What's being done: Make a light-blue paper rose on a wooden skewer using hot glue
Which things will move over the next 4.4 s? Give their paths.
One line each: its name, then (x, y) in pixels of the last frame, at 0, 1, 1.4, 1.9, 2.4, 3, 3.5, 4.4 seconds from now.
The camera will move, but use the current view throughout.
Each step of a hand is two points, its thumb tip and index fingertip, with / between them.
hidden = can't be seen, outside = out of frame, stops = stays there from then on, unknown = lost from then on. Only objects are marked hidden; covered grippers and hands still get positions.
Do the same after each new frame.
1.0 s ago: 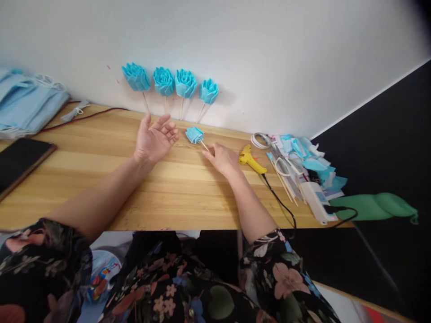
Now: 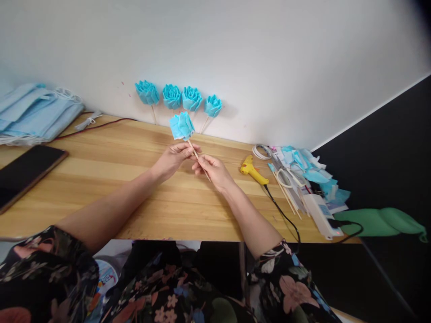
light-blue paper rose on a wooden skewer: (182, 127) (193, 149) (201, 163) (206, 160) (203, 152) (203, 158) (198, 154) (210, 150)
left hand: (196, 150)/(199, 149) (195, 151)/(188, 151) (203, 163)/(196, 162) (196, 155)/(197, 159) (194, 151)/(194, 156) (195, 156)/(194, 156) (198, 158)/(195, 159) (194, 151)/(191, 159)
right hand: (195, 156)/(192, 163) (196, 164)/(214, 127) (183, 172)/(195, 136) (189, 162)/(196, 148) (189, 169)/(210, 131) (192, 166)/(200, 148) (189, 180)/(208, 137) (201, 163)/(205, 141)

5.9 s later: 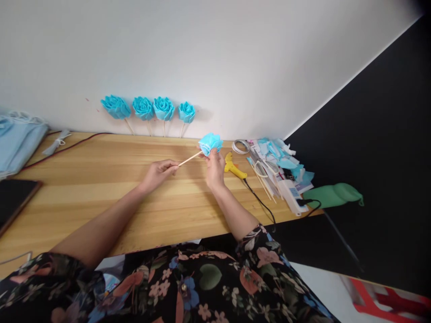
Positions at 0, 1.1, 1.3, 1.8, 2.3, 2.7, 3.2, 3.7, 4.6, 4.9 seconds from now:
light-blue paper rose on a wooden skewer: (210, 144) (200, 151) (192, 163) (188, 167) (194, 155) (186, 125) (122, 107) (165, 108) (219, 125) (221, 125)
left hand: (181, 167)/(178, 170) (180, 168)/(177, 172) (179, 168)/(179, 171) (181, 170)/(180, 173) (182, 168)/(182, 172) (175, 161)/(176, 165) (174, 164)/(169, 170) (177, 161)/(176, 166) unknown
right hand: (213, 148)/(203, 147) (198, 160)/(193, 154) (188, 172)/(187, 157) (186, 175)/(185, 158) (180, 166)/(175, 166) (182, 156)/(177, 157) (147, 136)/(145, 144) (176, 134)/(175, 143) (212, 158)/(207, 157) (212, 166)/(206, 162)

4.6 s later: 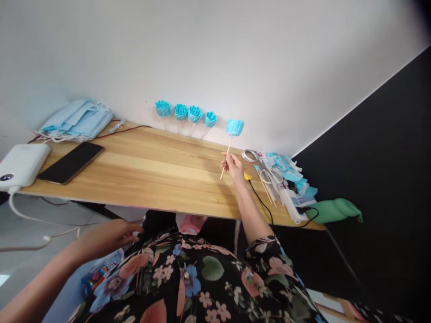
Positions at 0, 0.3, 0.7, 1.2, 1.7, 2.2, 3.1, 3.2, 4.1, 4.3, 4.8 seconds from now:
light-blue paper rose on a wooden skewer: (234, 128) (236, 127) (241, 128) (226, 125) (215, 124) (206, 147) (200, 126) (202, 127) (168, 141) (170, 141) (173, 135)
right hand: (225, 152)/(221, 153) (225, 156)/(220, 155) (229, 157)/(224, 157) (218, 153)/(214, 153) (200, 145)/(198, 145) (204, 151)/(202, 154) (212, 144)/(212, 153) (210, 145)/(210, 155) (211, 144)/(200, 152) (209, 146)/(198, 150) (197, 156)/(193, 150)

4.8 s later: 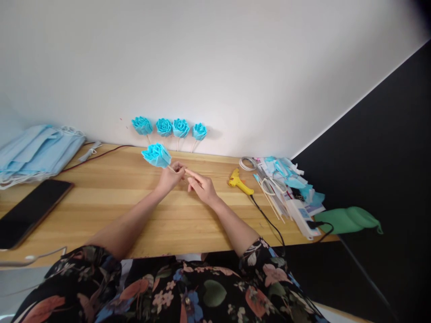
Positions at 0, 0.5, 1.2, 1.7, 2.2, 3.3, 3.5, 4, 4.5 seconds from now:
light-blue paper rose on a wooden skewer: (158, 156) (180, 148) (206, 155) (209, 149) (160, 122) (201, 138) (201, 145) (203, 168) (193, 173)
left hand: (185, 169)/(185, 171) (194, 173)/(186, 181) (202, 189)/(198, 190) (198, 177)/(193, 178) (176, 154)/(175, 155) (191, 168)/(192, 171) (195, 172)/(192, 178) (188, 166)/(191, 165) (200, 196)/(195, 151)
right hand: (188, 179)/(183, 170) (193, 173)/(187, 167) (196, 169)/(196, 169) (202, 166)/(200, 163) (199, 167)/(194, 166) (201, 166)/(195, 163) (200, 168)/(194, 162) (194, 172)/(190, 172) (191, 176)/(187, 177)

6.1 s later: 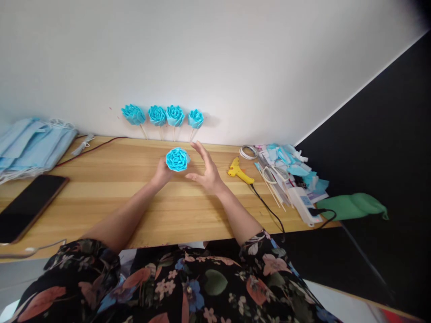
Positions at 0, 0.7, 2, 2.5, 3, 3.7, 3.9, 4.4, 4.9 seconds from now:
light-blue paper rose on a wooden skewer: (177, 160) (196, 160) (198, 159) (196, 156) (195, 164) (188, 164) (189, 164) (188, 163) (192, 165)
left hand: (187, 160)/(186, 160) (186, 162)/(186, 158) (185, 161)/(184, 162) (183, 158)/(183, 161) (188, 163)/(187, 165) (193, 168)/(189, 168) stops
right hand: (182, 176)/(195, 140) (188, 165)/(192, 153) (188, 169)/(197, 154) (187, 170)/(193, 145) (182, 175)/(194, 158) (184, 176)/(186, 152) (184, 176)/(187, 157) (186, 178)/(193, 146) (184, 178)/(190, 158)

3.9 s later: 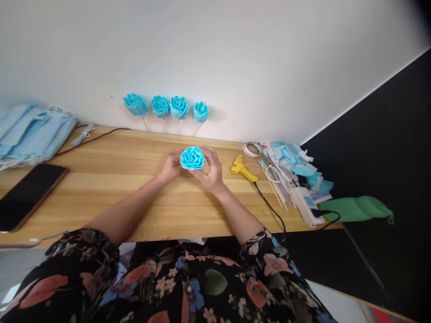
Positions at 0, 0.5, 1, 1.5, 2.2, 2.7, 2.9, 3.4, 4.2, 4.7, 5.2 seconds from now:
light-blue paper rose on a wooden skewer: (192, 159) (191, 157) (195, 160) (174, 130) (207, 152) (202, 144) (199, 149) (201, 145) (193, 126) (169, 136) (182, 141)
left hand: (196, 164)/(191, 165) (194, 161)/(193, 162) (196, 163)/(191, 164) (188, 150)/(190, 153) (195, 161)/(198, 163) (197, 162)/(199, 161) (195, 161)/(197, 161) (196, 159)/(197, 159) (173, 146)/(174, 117) (178, 149)/(171, 117) unknown
right hand: (188, 171)/(191, 151) (189, 173)/(197, 140) (187, 173)/(193, 153) (192, 160)/(188, 152) (194, 161)/(193, 164) (190, 162)/(192, 164) (190, 161)/(192, 164) (192, 160)/(189, 162) (191, 160)/(187, 162) (189, 162)/(184, 162) (191, 159)/(187, 157)

